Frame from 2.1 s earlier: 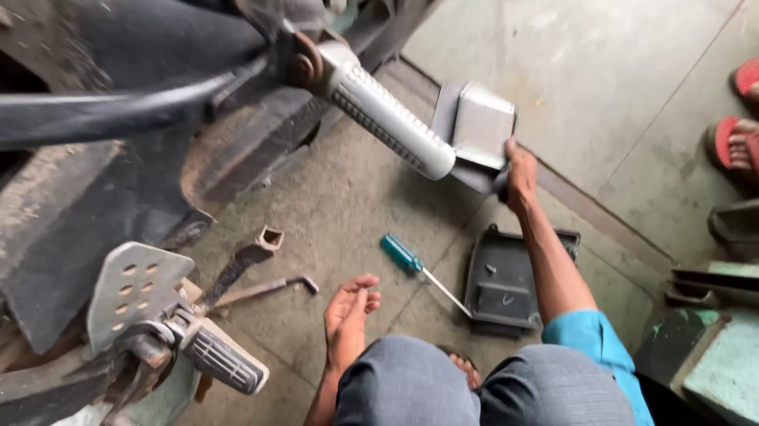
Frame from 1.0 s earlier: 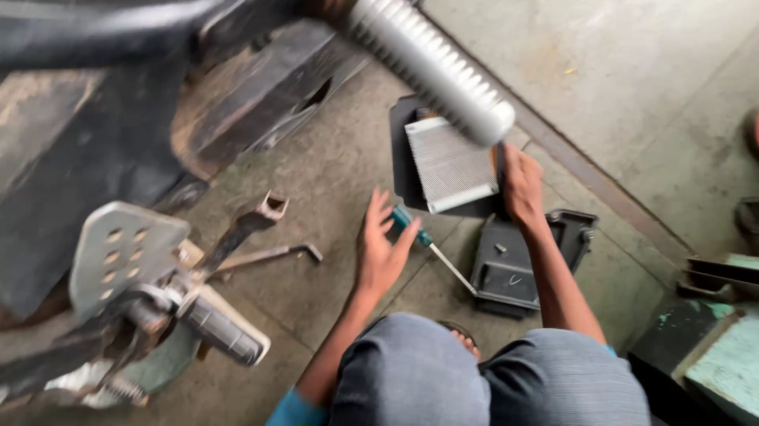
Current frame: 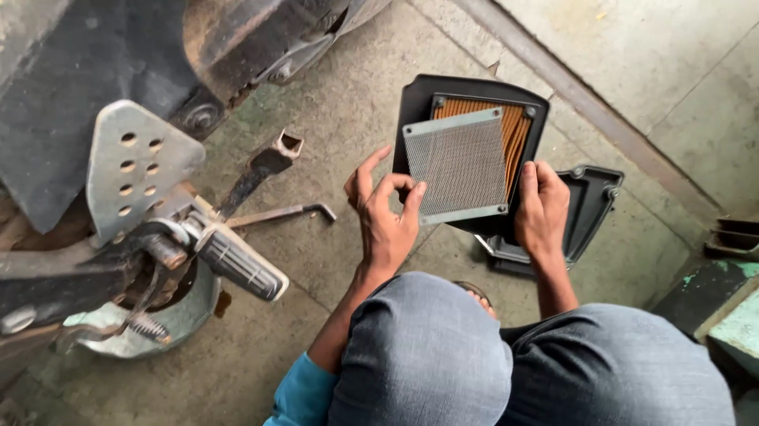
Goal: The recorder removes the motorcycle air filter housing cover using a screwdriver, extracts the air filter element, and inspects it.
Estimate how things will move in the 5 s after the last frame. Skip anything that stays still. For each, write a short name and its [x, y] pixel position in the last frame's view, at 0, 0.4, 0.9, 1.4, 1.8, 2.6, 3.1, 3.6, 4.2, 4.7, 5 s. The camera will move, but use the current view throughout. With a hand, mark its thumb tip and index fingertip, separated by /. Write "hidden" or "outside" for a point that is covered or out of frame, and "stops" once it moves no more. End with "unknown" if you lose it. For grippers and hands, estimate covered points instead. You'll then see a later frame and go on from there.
black-framed air filter with orange pleats: [471, 151] [454, 169] [457, 167] [446, 174] [432, 179] [438, 178] [433, 190] [437, 193] [440, 195] [443, 188] [444, 202]
square metal mesh screen: [455, 167] [452, 175] [455, 176] [440, 186] [441, 188] [439, 188] [445, 201] [448, 207] [447, 209] [451, 199] [452, 215]
left hand: [425, 187]/[412, 191] [420, 191]/[407, 195] [421, 192]/[406, 196] [401, 198]/[392, 204] [400, 195]/[392, 199] [404, 192]/[379, 193] [407, 201]/[395, 167] [408, 210]/[395, 170] [415, 197]/[403, 175] [415, 190]/[402, 178] [415, 188]/[404, 174]
right hand: [531, 163]/[531, 187] [511, 175]/[511, 189] [515, 174]/[518, 191] [502, 177]/[507, 194] [490, 186]/[491, 198] [495, 186]/[500, 199] [511, 188]/[500, 173] [516, 172]/[505, 156] [500, 174]/[503, 161] [496, 173]/[497, 166] [499, 175]/[497, 155]

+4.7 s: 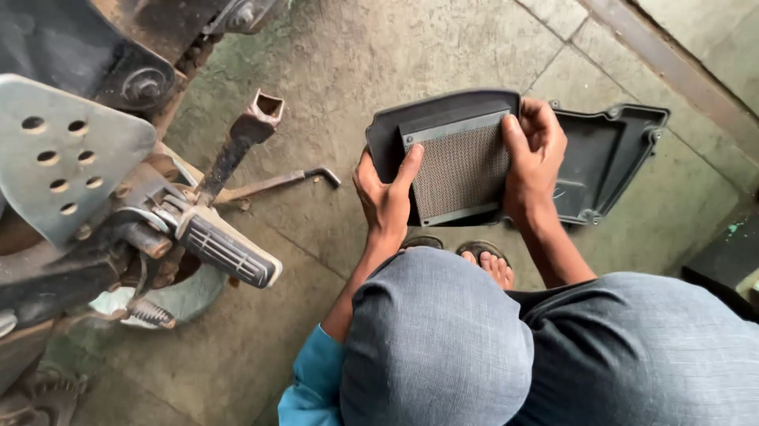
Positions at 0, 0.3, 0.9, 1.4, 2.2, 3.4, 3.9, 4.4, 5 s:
black-framed air filter with orange pleats: [448, 156] [450, 172] [452, 170] [464, 155] [479, 143] [468, 89] [481, 72] [472, 81] [477, 182]
square metal mesh screen: [458, 168] [460, 186] [460, 180] [476, 159] [495, 146] [478, 79] [487, 43] [484, 57] [471, 104]
left hand: [416, 161]/[402, 146] [416, 158]/[404, 142] [416, 152]/[407, 148] [423, 133]/[412, 128] [445, 187]/[399, 119] [441, 170]/[377, 125] [412, 204]/[400, 172] [409, 203]/[410, 193] [463, 210]/[450, 166]
right hand: [510, 135]/[511, 127] [513, 138]/[511, 114] [508, 140]/[512, 120] [476, 188]/[510, 126] [483, 183]/[521, 130] [490, 59]/[514, 48] [486, 32]/[519, 35] [498, 41]/[513, 58] [470, 209]/[505, 149]

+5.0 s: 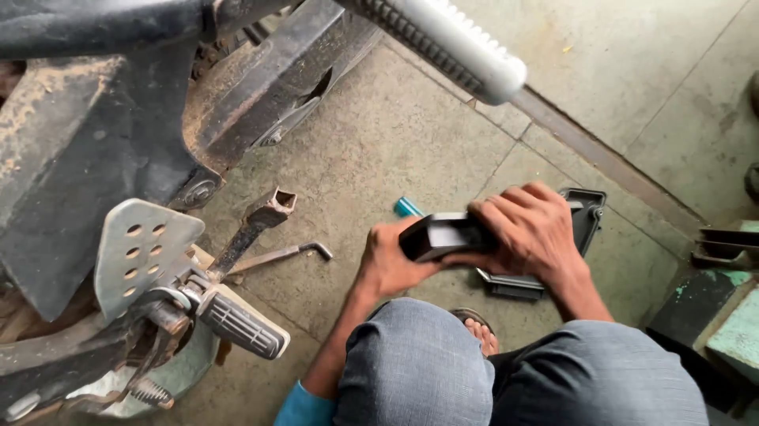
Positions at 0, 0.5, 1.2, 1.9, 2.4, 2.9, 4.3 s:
black-framed air filter with orange pleats: [457, 235] [438, 202] [477, 126] [454, 145] [456, 156] [437, 205] [419, 135]
square metal mesh screen: [447, 169] [438, 213] [473, 130] [453, 144] hidden hidden [417, 134]
left hand: [446, 260]/[433, 222] [427, 230]/[413, 213] [414, 264]/[422, 260] [397, 267]/[405, 261] [402, 252]/[396, 209] [419, 230]/[403, 205] [401, 248]/[397, 232]
right hand: [452, 259]/[477, 208] [476, 240]/[479, 225] [490, 131]/[496, 125] [487, 121]/[488, 112] [478, 179]/[496, 162] [463, 260]/[478, 233] [380, 163]/[424, 119]

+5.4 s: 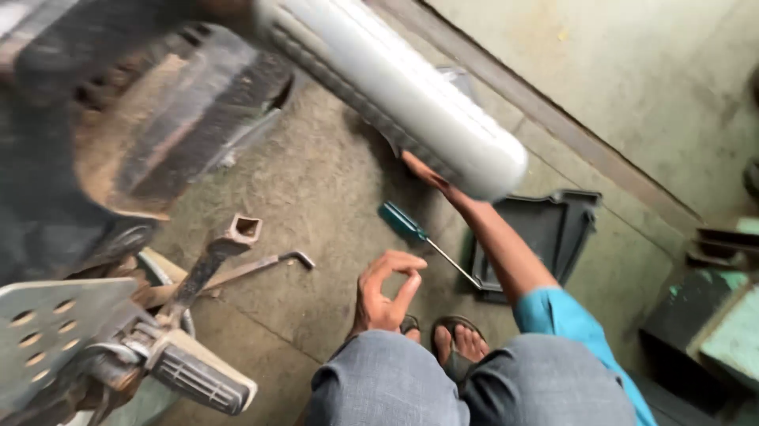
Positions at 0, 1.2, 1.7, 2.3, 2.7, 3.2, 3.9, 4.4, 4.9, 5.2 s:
black-framed air filter with orange pleats: [433, 112] [439, 113] [435, 121] [438, 126] [426, 138] [438, 137] [438, 128] [440, 126] [467, 139] [478, 166]
square metal mesh screen: hidden [444, 111] [439, 123] [444, 125] [426, 140] [444, 129] [440, 125] [441, 124] hidden hidden
left hand: [414, 270]/[418, 258] [418, 270]/[423, 257] [419, 273]/[424, 259] [414, 272]/[421, 257] [397, 251]/[390, 228] [378, 243]/[376, 230] [384, 241]/[382, 232] [390, 248]/[389, 235] [380, 246]/[369, 220] [312, 194]/[257, 152]
right hand: [437, 148]/[412, 147] [415, 153]/[432, 111] [419, 155]/[438, 119] [414, 159]/[434, 122] [411, 170]/[427, 129] [427, 163]/[442, 127] [425, 155]/[448, 121] [420, 158]/[445, 123] [479, 159]/[482, 141] [533, 184]/[494, 155]

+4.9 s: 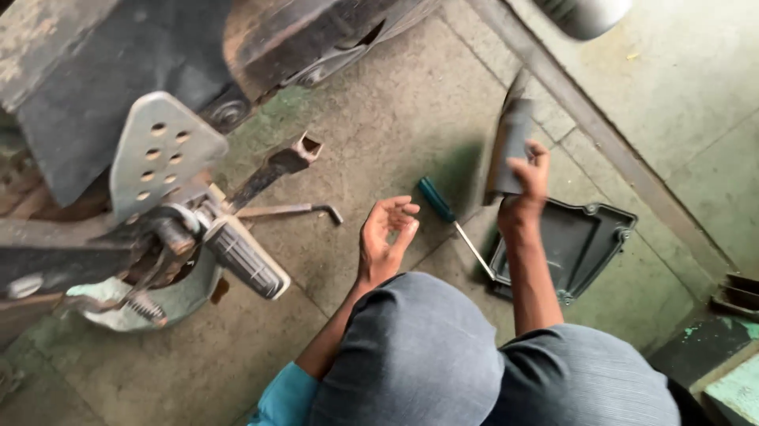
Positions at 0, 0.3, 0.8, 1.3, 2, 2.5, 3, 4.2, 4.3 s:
black-framed air filter with orange pleats: [508, 144] [518, 167] [525, 190] [513, 190] [498, 187] [471, 155] [497, 134] [469, 148] [459, 150]
square metal mesh screen: hidden hidden hidden hidden hidden [475, 148] [501, 134] [478, 146] [465, 144]
left hand: [413, 224]/[406, 199] [370, 158]/[324, 113] [357, 111]/[289, 72] [359, 123]/[289, 68] [346, 123]/[288, 73] [416, 153]/[426, 137] [421, 209]/[432, 206] [427, 236]/[429, 224] [428, 232]/[426, 220]
right hand: [516, 164]/[520, 150] [568, 191]/[536, 159] [575, 214]/[544, 189] [555, 211]/[530, 186] [544, 208]/[520, 194] [460, 178]/[484, 123] [469, 164]/[506, 111] [454, 178]/[481, 130] [450, 178]/[479, 129]

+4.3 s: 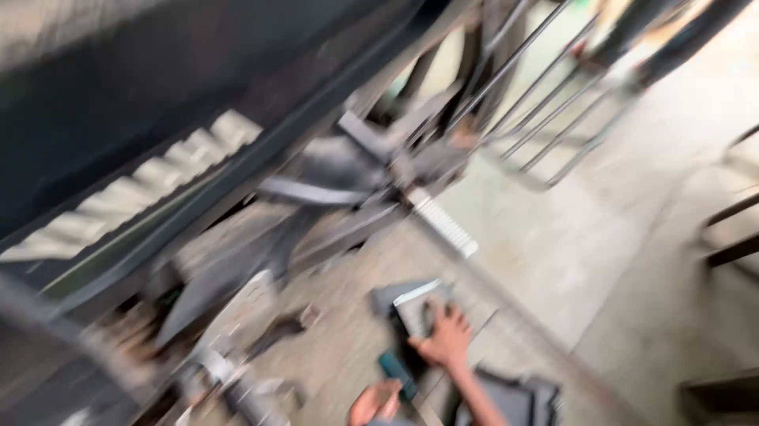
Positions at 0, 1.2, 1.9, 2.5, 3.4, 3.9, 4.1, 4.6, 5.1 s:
black-framed air filter with orange pleats: [417, 317] [449, 353] [437, 359] [410, 336] [413, 344] [416, 341] [416, 341] [424, 340] [430, 334]
left hand: [396, 397]/[393, 384] [418, 376]/[394, 341] [399, 370]/[388, 343] [370, 366]/[355, 348] [380, 375]/[382, 377] [382, 373]/[383, 372] [381, 374]/[384, 371] [382, 382]/[370, 376] [392, 370]/[396, 368]
right hand: [412, 342]/[432, 300] [487, 374]/[456, 360] [478, 385]/[444, 375] [428, 395]/[415, 378] [421, 394]/[418, 386] [421, 392]/[420, 386] [421, 392]/[419, 385] [426, 397]/[431, 369] [431, 395]/[435, 386]

